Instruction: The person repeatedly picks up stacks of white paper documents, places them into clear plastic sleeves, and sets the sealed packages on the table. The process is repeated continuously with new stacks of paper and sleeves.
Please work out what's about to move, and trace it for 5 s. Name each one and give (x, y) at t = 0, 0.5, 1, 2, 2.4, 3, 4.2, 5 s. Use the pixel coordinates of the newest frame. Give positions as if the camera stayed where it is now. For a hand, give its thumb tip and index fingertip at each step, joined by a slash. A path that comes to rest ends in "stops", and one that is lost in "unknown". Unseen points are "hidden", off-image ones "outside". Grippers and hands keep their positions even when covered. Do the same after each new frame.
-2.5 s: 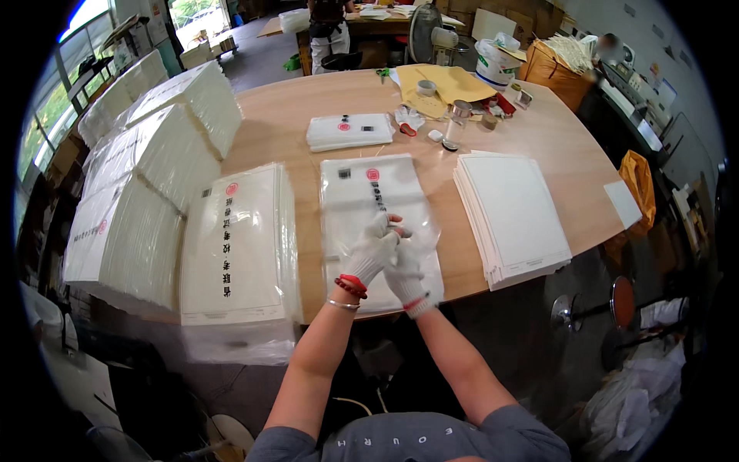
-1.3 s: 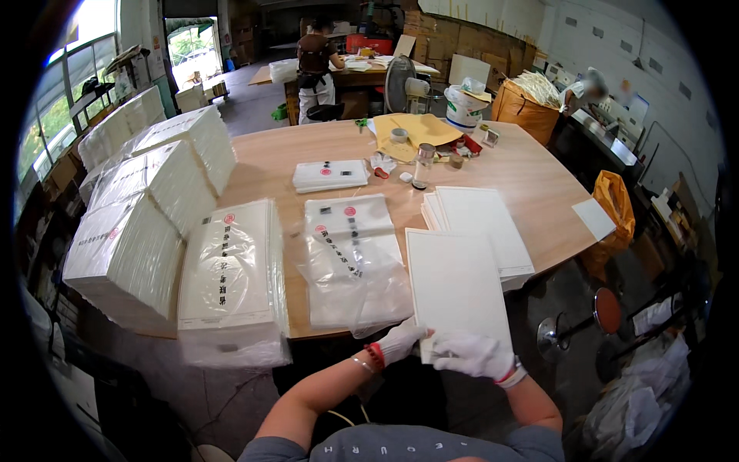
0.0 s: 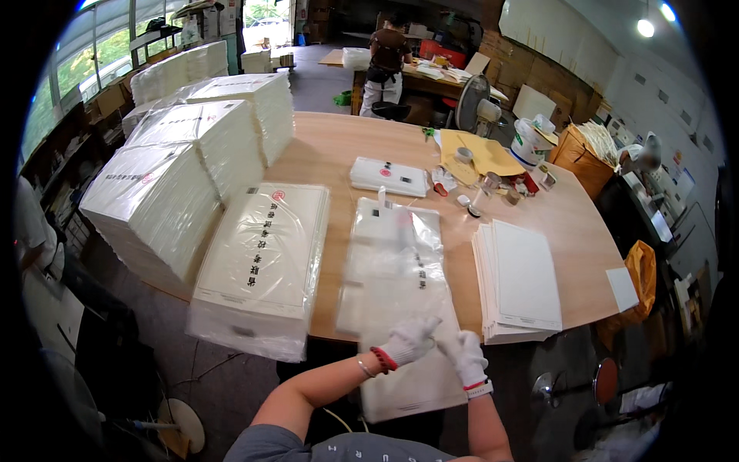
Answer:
clear printed plastic sleeve: (404, 283) (400, 282) (391, 335) (314, 272) (266, 244) stops
stack of white paper documents: (410, 341) (390, 354) (387, 367) (314, 275) (266, 244) stops
clear printed plastic sleeve: hidden hidden (409, 292) (409, 292) (409, 292) (396, 267) (402, 289) (398, 291)
stack of white paper documents: (523, 277) (523, 277) (523, 277) (523, 277) (523, 277) (523, 277) (523, 277) (487, 334)
left hand: (430, 338)/(439, 322) (359, 310)/(359, 296) (331, 397)/(329, 392) (210, 358)/(232, 373) (189, 323)/(190, 318) (397, 306)/(391, 304) (411, 310)/(409, 276) (453, 368)/(455, 357)
right hand: (444, 345)/(460, 334) (442, 334)/(458, 312) (427, 411)/(447, 385) (366, 345)/(354, 337) (303, 340)/(300, 337) (406, 382)/(400, 378) (446, 337)/(446, 330) (473, 386)/(475, 377)

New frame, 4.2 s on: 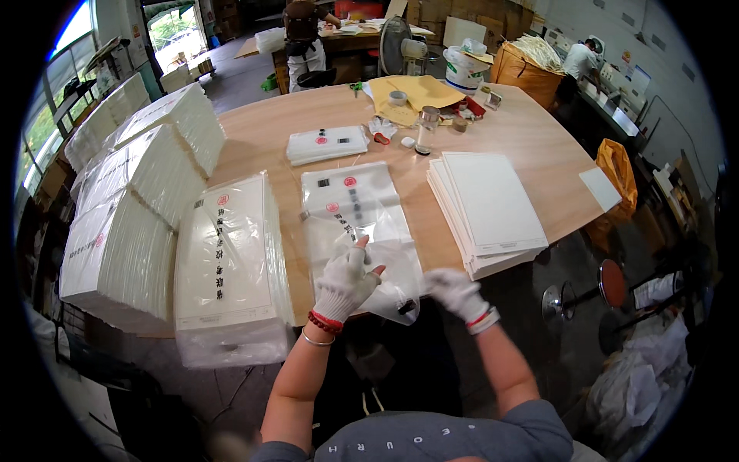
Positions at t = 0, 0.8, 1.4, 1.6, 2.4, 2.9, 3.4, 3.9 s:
clear printed plastic sleeve: (360, 254) (363, 255) (367, 248) (366, 253) (366, 245) (369, 280) (376, 338) (342, 317)
stack of white paper documents: (493, 204) (469, 269) (490, 274) (508, 277) (386, 307) (382, 330) (377, 336) (343, 314)
left hand: (379, 271)/(364, 238) (445, 316)/(445, 303) (432, 301)/(411, 268) (409, 262)/(406, 249) (336, 280)/(334, 263) (336, 356)/(324, 340) (341, 422)/(343, 417) (310, 421)/(322, 424)
right hand: (427, 287)/(425, 280) (469, 330)/(469, 320) (487, 314)/(489, 302) (497, 336)/(503, 316) (423, 271)/(432, 252) (430, 337)/(441, 305) (458, 390)/(451, 377) (400, 366)/(390, 355)

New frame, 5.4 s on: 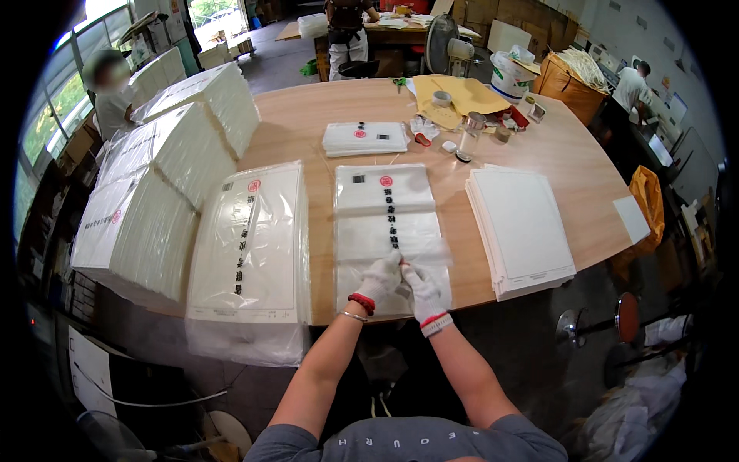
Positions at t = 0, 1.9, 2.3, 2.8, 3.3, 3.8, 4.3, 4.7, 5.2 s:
clear printed plastic sleeve: (389, 237) (388, 263) (382, 261) (382, 260) (385, 256) (383, 251) (392, 285) (395, 359) (396, 348)
stack of white paper documents: (523, 226) (500, 314) (518, 299) (467, 364) (452, 326) (399, 314) (396, 342) (395, 361) (396, 350)
left hand: (405, 265)/(398, 263) (461, 366)/(459, 324) (436, 303)/(425, 287) (410, 256)/(414, 250) (439, 274)/(441, 265) (379, 300)/(380, 287) (344, 358)/(332, 340) (349, 437)/(351, 432) (377, 424)/(381, 425)
right hand: (407, 269)/(402, 267) (508, 335)/(496, 324) (510, 342)/(510, 329) (492, 385)/(492, 376) (462, 338)/(464, 327) (438, 280)/(449, 263) (448, 355)/(463, 325) (446, 428)/(443, 412) (440, 395)/(425, 384)

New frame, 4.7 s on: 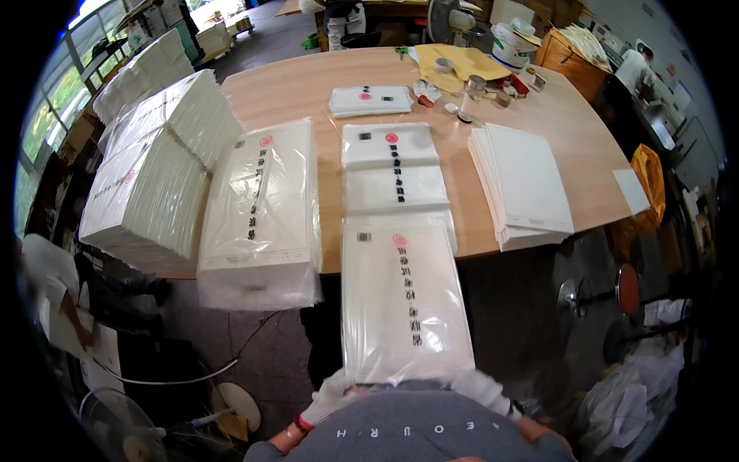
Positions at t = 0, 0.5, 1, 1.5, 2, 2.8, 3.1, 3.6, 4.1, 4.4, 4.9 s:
clear printed plastic sleeve: (404, 300) (406, 285) (257, 193) stops
stack of white paper documents: (404, 300) (406, 284) (257, 189) stops
clear printed plastic sleeve: (396, 182) (396, 182) (396, 182) (396, 182) (398, 183) (387, 192) (395, 205) (396, 208) (396, 208) (396, 208) (403, 215)
stack of white paper documents: (527, 181) (527, 181) (527, 181) (527, 181) (527, 181) (527, 181) (527, 181) (533, 184) (497, 264) (508, 246) (442, 260)
left hand: (358, 386)/(360, 381) (389, 359)/(393, 359) (199, 269)/(203, 267) (380, 281)/(380, 279) (406, 215)/(401, 216) (415, 199)/(408, 180) (414, 230)/(406, 196) (484, 272)/(487, 266) (460, 309)/(458, 273) (464, 310)/(470, 271) (472, 285)/(478, 266)
right hand: (454, 377)/(451, 360) (448, 339)/(433, 329) (301, 275)/(301, 284) (408, 304)/(401, 302) (421, 263)/(414, 260) (400, 243)/(397, 230) (485, 235)/(493, 214) (520, 214)/(524, 219) (518, 282)/(506, 279) (491, 286)/(492, 274) (456, 286)/(461, 272)

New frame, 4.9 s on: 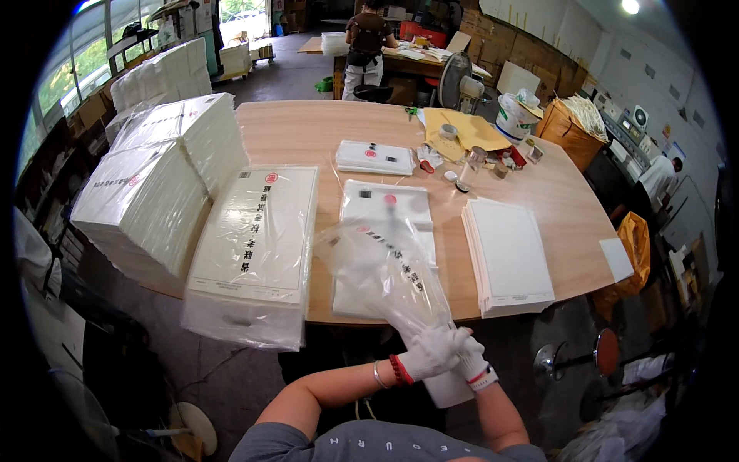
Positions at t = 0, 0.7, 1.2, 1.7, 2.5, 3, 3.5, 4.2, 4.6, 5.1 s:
clear printed plastic sleeve: (393, 277) (388, 280) (385, 353) (387, 339) (259, 229) stops
stack of white paper documents: (425, 323) (384, 345) (385, 353) (387, 339) (259, 229) stops
clear printed plastic sleeve: hidden hidden (390, 247) (390, 247) (390, 247) (391, 248) (391, 246) (396, 250) (392, 264) (392, 263)
stack of white paper documents: (512, 254) (512, 254) (512, 254) (512, 254) (512, 254) (512, 254) (512, 254) (512, 254) (512, 254) (527, 266)
left hand: (452, 349)/(459, 332) (337, 331)/(336, 314) (325, 431)/(323, 428) (363, 411)/(364, 412) (307, 358)/(309, 354) (392, 282)/(388, 279) (383, 253)/(386, 259) (419, 263)/(417, 248) (404, 293)/(400, 266) (467, 333)/(473, 330)
right hand: (435, 349)/(441, 336) (432, 336)/(447, 309) (421, 427)/(419, 414) (420, 392)/(408, 382) (361, 354)/(354, 351) (410, 346)/(404, 341) (398, 288)/(398, 287) (385, 289)/(387, 277) (463, 315)/(469, 302) (499, 301)/(505, 303)

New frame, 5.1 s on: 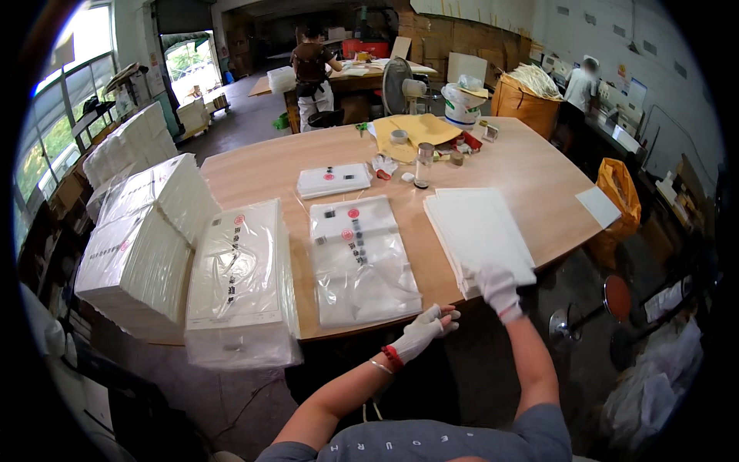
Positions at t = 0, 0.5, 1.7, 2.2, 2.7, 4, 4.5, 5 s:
clear printed plastic sleeve: (364, 271) (364, 271) (363, 297) (366, 298) (378, 300) (374, 348) (371, 350) (229, 272)
stack of white paper documents: (483, 237) (455, 305) (422, 291) (441, 293) (432, 343) (375, 348) (375, 346) (229, 268)
left hand: (445, 316)/(451, 312) (433, 357)/(422, 327) (420, 382)/(418, 364) (406, 319)/(405, 302) (448, 335)/(456, 313) (347, 422)/(343, 419) (352, 407)/(351, 408) (186, 340)/(182, 332)
right hand: (470, 278)/(478, 279) (467, 325)/(459, 320) (433, 306)/(441, 304) (456, 323)/(462, 316) (446, 361)/(449, 348) (441, 411)/(436, 394) (419, 404)/(414, 391) (277, 341)/(273, 341)

